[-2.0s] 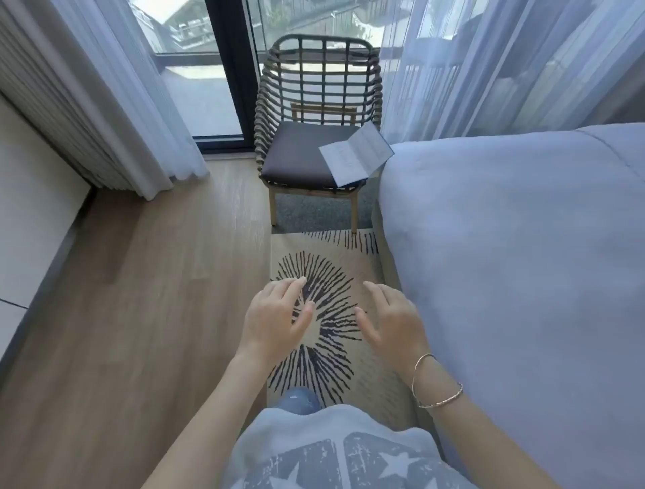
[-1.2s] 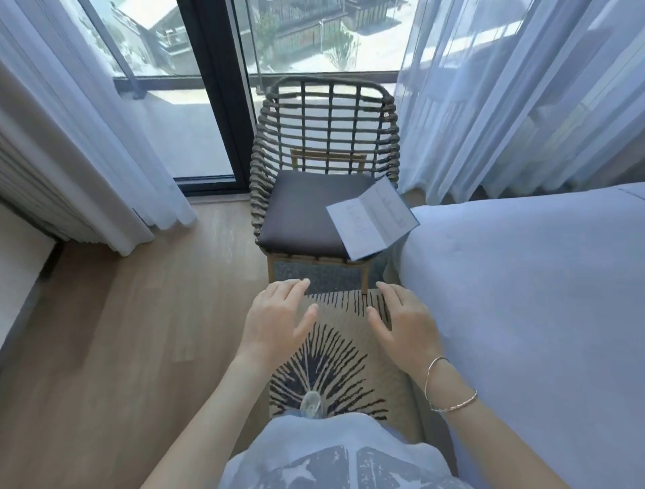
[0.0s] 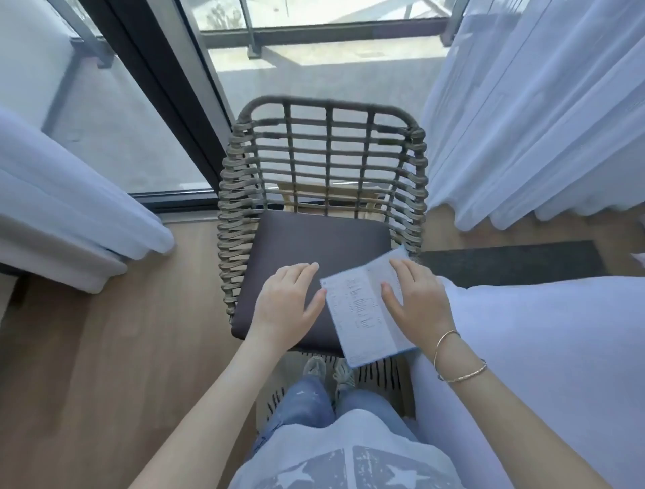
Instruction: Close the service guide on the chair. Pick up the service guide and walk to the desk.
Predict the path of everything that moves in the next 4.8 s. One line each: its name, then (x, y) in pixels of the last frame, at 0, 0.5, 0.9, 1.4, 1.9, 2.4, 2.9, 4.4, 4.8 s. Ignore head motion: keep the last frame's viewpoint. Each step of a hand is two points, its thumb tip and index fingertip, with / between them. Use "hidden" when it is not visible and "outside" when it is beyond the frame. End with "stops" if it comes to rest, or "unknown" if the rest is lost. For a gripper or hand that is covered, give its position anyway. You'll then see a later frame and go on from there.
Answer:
blue and white service guide: (372, 305) (372, 305) (372, 305) (376, 304) (359, 293) (332, 300) (325, 290) (347, 293) (347, 299)
left hand: (318, 291)/(312, 268) (333, 288)/(328, 272) (341, 311)/(334, 295) (344, 313)/(335, 299) (320, 294)/(315, 278) (291, 293)/(289, 280) (299, 275)/(298, 260) (342, 267)/(339, 253) (341, 267)/(339, 254)
right hand: (387, 283)/(395, 268) (395, 283)/(401, 270) (401, 293)/(409, 281) (408, 296)/(410, 282) (399, 290)/(395, 276) (366, 305)/(366, 288) (358, 303)/(363, 285) (352, 267)/(354, 252) (350, 266)/(353, 253)

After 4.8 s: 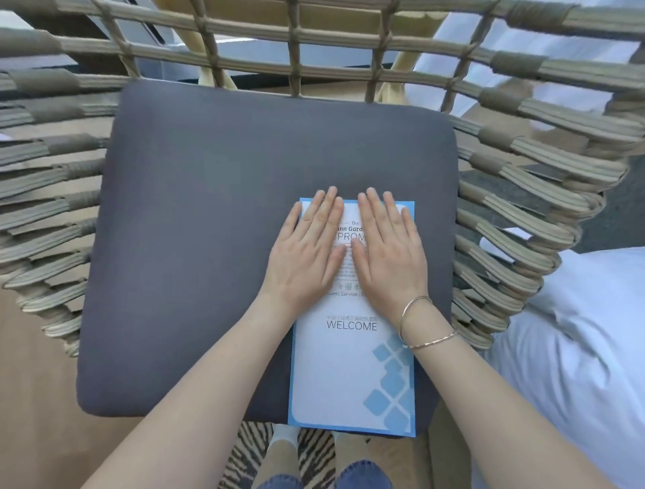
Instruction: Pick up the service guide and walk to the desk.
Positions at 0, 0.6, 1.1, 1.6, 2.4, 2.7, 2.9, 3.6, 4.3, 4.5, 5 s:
blue and white service guide: (353, 316) (351, 312) (355, 315) (354, 301) (358, 324) (355, 321) (361, 320) hidden hidden hidden hidden
left hand: (336, 239)/(332, 202) (313, 241)/(309, 201) (333, 351)/(326, 301) (328, 358)/(319, 312) (316, 364)/(303, 308) (316, 335)/(287, 281) (326, 337)/(313, 284) unknown
right hand: (359, 236)/(368, 198) (374, 239)/(393, 198) (371, 340)/(385, 291) (362, 357)/(376, 314) (407, 368)/(420, 309) (390, 340)/(415, 289) (376, 340)/(400, 288) unknown

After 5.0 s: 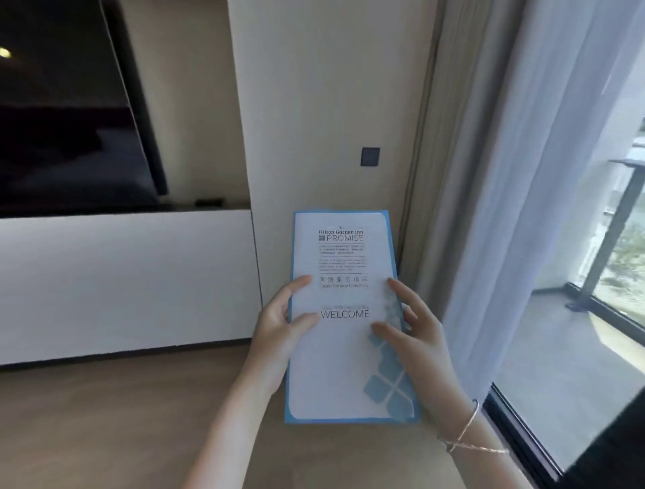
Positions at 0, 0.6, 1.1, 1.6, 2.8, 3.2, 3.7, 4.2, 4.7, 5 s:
blue and white service guide: (347, 314) (145, 262) (20, 273) outside outside outside outside outside outside outside
left hand: (317, 317)/(314, 281) (119, 271)/(109, 247) (0, 290)/outside outside outside outside outside outside outside outside
right hand: (374, 330)/(386, 283) (170, 267)/(165, 237) (50, 271)/(27, 245) outside outside outside outside outside outside outside

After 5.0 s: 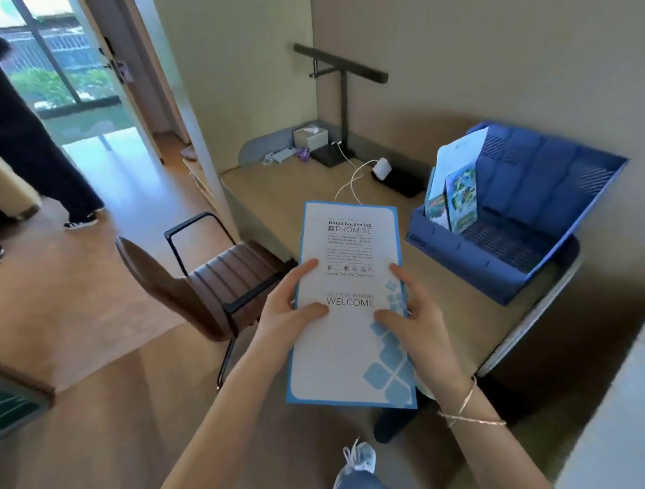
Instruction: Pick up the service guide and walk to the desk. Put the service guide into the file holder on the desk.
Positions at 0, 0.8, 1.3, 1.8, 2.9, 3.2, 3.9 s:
blue and white service guide: (352, 301) (448, 219) (467, 197) (486, 185) (489, 173) (483, 184) (464, 189)
left hand: (326, 312)/(318, 265) (427, 216)/(440, 191) (442, 198)/(463, 169) (461, 173)/(468, 154) (466, 175)/(466, 165) (462, 187)/(463, 176) (450, 199)/(455, 184)
right hand: (377, 315)/(390, 269) (460, 238)/(486, 214) (472, 218)/(505, 197) (493, 205)/(524, 178) (500, 190)/(513, 183) (493, 201)/(506, 194) (480, 203)/(489, 193)

